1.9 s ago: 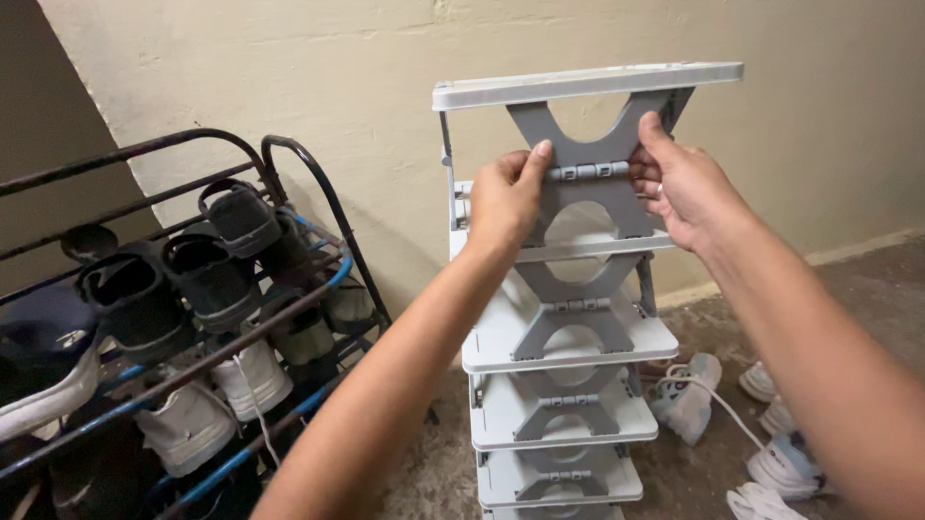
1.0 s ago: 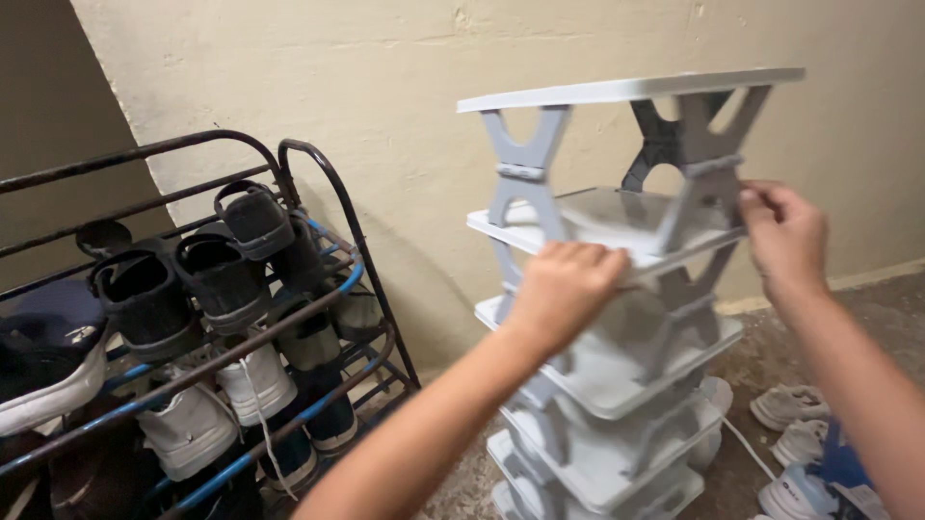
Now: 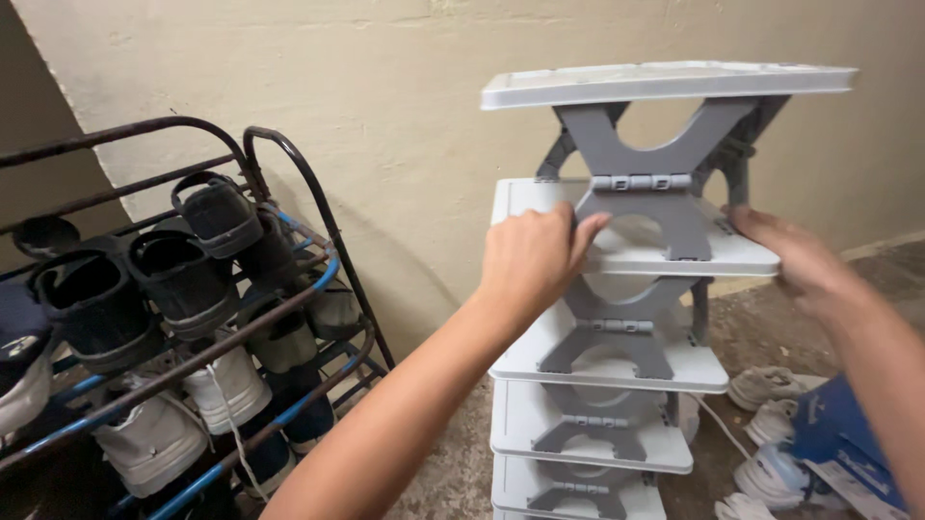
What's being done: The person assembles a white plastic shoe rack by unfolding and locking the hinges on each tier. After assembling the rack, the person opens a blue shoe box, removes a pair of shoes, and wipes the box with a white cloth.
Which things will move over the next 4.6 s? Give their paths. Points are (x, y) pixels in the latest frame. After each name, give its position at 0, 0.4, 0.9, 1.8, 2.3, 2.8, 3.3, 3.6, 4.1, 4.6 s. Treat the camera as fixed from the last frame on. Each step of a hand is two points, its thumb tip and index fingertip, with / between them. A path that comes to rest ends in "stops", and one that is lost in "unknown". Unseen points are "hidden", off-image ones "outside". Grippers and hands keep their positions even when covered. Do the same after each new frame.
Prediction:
white and gray plastic shoe rack: (614, 329) (615, 328) (613, 333) (604, 323) (603, 321) (610, 332) (600, 319) (620, 327) (628, 314) (601, 310)
left hand: (602, 219)/(560, 239) (594, 150)/(593, 177) (593, 155)/(594, 188) (556, 295)/(563, 322) (552, 294)/(566, 326) (561, 299)/(563, 338) (435, 218)/(479, 240) (508, 234)/(525, 239) (505, 265)/(470, 254) (510, 306)/(478, 288)
right hand: (738, 211)/(718, 213) (741, 142)/(699, 174) (704, 141)/(679, 159) (666, 302)/(636, 314) (661, 294)/(638, 308) (671, 296)/(650, 311) (660, 310)/(633, 317) (694, 313)/(679, 308) (740, 318)/(761, 310) (682, 340)/(688, 317)

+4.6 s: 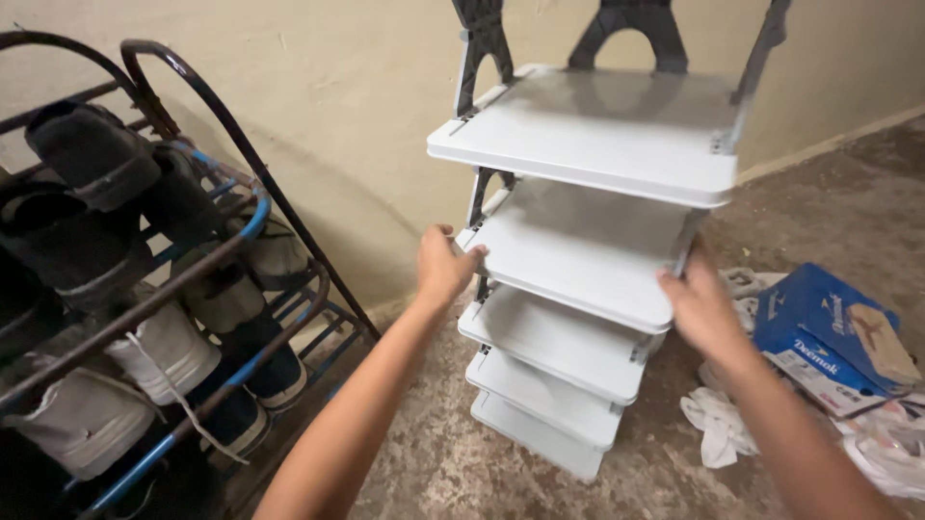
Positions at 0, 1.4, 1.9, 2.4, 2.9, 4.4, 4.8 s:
white and gray plastic shoe rack: (578, 246) (584, 255) (578, 253) (566, 246) (569, 250) (591, 253) (596, 255)
left hand: (481, 248)/(445, 231) (514, 286)/(459, 241) (468, 231)/(432, 239) (470, 244)/(490, 259) (479, 259)/(505, 265) (566, 217)/(557, 258) (572, 219)/(560, 261)
right hand: (662, 271)/(667, 247) (678, 258)/(726, 248) (668, 246)/(691, 233) (663, 243)/(664, 219) (663, 276)/(649, 276) (688, 190)/(638, 224) (689, 184)/(671, 224)

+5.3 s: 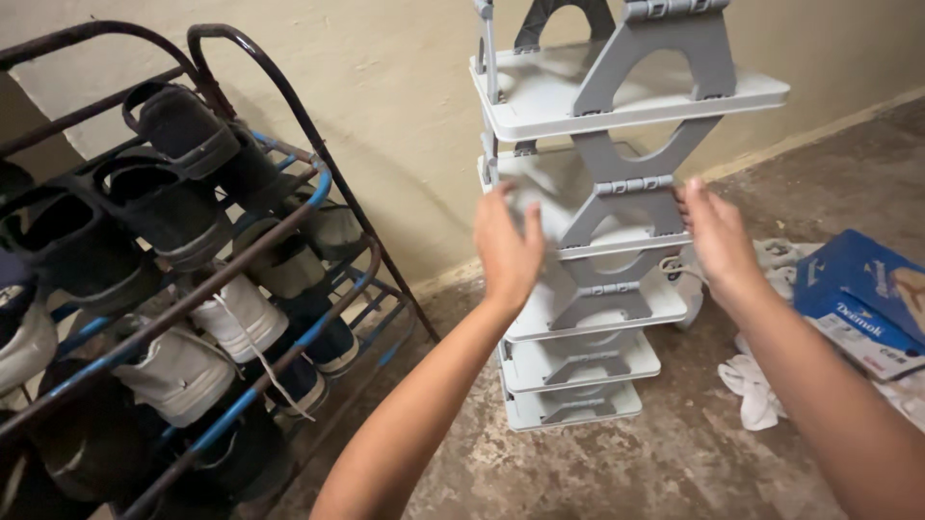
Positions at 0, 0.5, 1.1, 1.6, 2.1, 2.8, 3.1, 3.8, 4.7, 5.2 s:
white and gray plastic shoe rack: (607, 209) (612, 213) (583, 209) (580, 228) (615, 227) (616, 228) (620, 231) (581, 236) (602, 229) (581, 238)
left hand: (532, 206)/(510, 186) (528, 240)/(516, 225) (463, 223)/(443, 237) (496, 248)/(499, 244) (594, 223)/(553, 209) (566, 196)/(564, 234) (571, 193)/(564, 235) (479, 268)/(469, 269) (546, 270)/(498, 247) (543, 297)/(493, 292)
right hand: (697, 183)/(669, 192) (659, 213)/(695, 186) (612, 235)/(676, 176) (653, 232)/(681, 165) (693, 185)/(656, 186) (672, 163)/(644, 200) (675, 165)/(642, 212) (646, 278)/(642, 243) (639, 271)/(681, 234) (626, 266)/(668, 216)

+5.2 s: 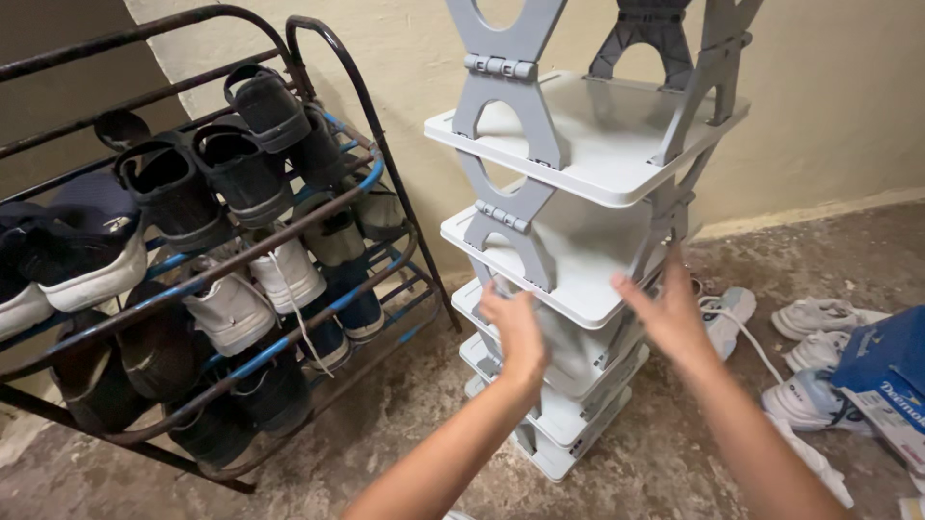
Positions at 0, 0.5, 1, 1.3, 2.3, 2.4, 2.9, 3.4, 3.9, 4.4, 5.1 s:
white and gray plastic shoe rack: (578, 246) (570, 238) (599, 238) (604, 232) (599, 238) (601, 237) (589, 236) (596, 243) (599, 248) (578, 239) (602, 241)
left hand: (532, 294)/(492, 282) (481, 244)/(502, 254) (511, 281)/(464, 262) (560, 184)/(557, 220) (556, 190)/(564, 227) (555, 191)/(565, 227) (495, 227)/(469, 222) (510, 265)/(516, 274) (510, 254)/(520, 251) (535, 262)/(532, 268) (530, 280)/(535, 284)
right hand: (613, 280)/(675, 239) (648, 273)/(661, 245) (740, 254)/(741, 233) (671, 192)/(643, 209) (675, 192)/(649, 218) (674, 189)/(653, 219) (682, 274)/(714, 246) (707, 265)/(721, 243) (640, 289)/(673, 275) (647, 291)/(669, 277) (708, 269)/(707, 252)

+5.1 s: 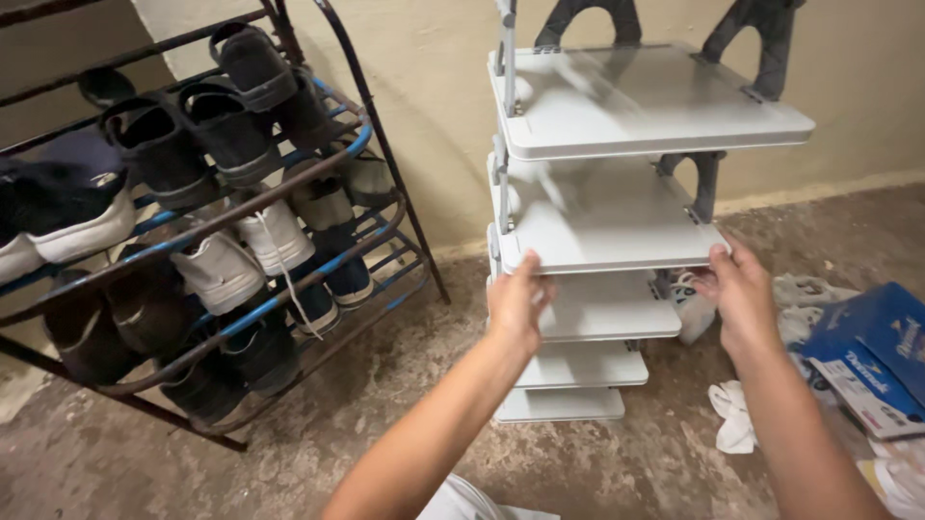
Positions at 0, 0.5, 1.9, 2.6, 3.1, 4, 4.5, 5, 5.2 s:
white and gray plastic shoe rack: (607, 217) (610, 210) (623, 226) (614, 218) (617, 218) (617, 221) (610, 224) (618, 223) (618, 216)
left hand: (533, 255)/(538, 259) (562, 261)/(558, 261) (584, 273)/(562, 296) (573, 273)/(572, 288) (578, 277)/(565, 299) (576, 273)/(558, 296) (574, 281)/(559, 302) (508, 237)/(522, 246) (558, 255)/(567, 261)
right hand: (713, 246)/(712, 229) (729, 213)/(735, 203) (668, 294)/(645, 294) (658, 281)/(632, 293) (664, 277)/(634, 286) (665, 276)/(633, 284) (661, 279)/(631, 291) (717, 274)/(699, 274) (744, 230)/(730, 235)

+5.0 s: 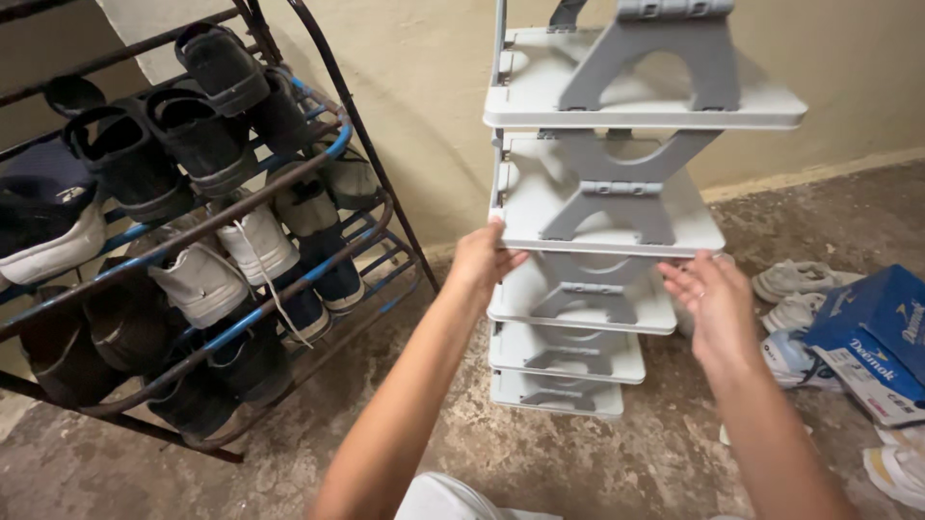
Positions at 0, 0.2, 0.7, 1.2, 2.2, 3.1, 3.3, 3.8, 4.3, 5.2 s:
white and gray plastic shoe rack: (607, 205) (608, 198) (604, 204) (593, 203) (598, 204) (584, 198) (580, 195) (595, 193) (604, 196) (590, 204)
left hand: (498, 221)/(513, 230) (548, 238)/(557, 244) (487, 175)/(507, 185) (535, 241)/(541, 255) (550, 259)/(538, 282) (546, 259)/(537, 286) (517, 254)/(520, 249) (495, 227)/(511, 238) (481, 175)/(506, 186) (540, 253)/(540, 260)
right hand: (705, 254)/(688, 254) (732, 210)/(718, 216) (621, 264)/(658, 241) (721, 190)/(687, 201) (624, 268)/(606, 291) (631, 256)/(621, 281) (637, 255)/(619, 257) (705, 209)/(684, 219) (642, 262)/(674, 233) (714, 152)/(684, 162)

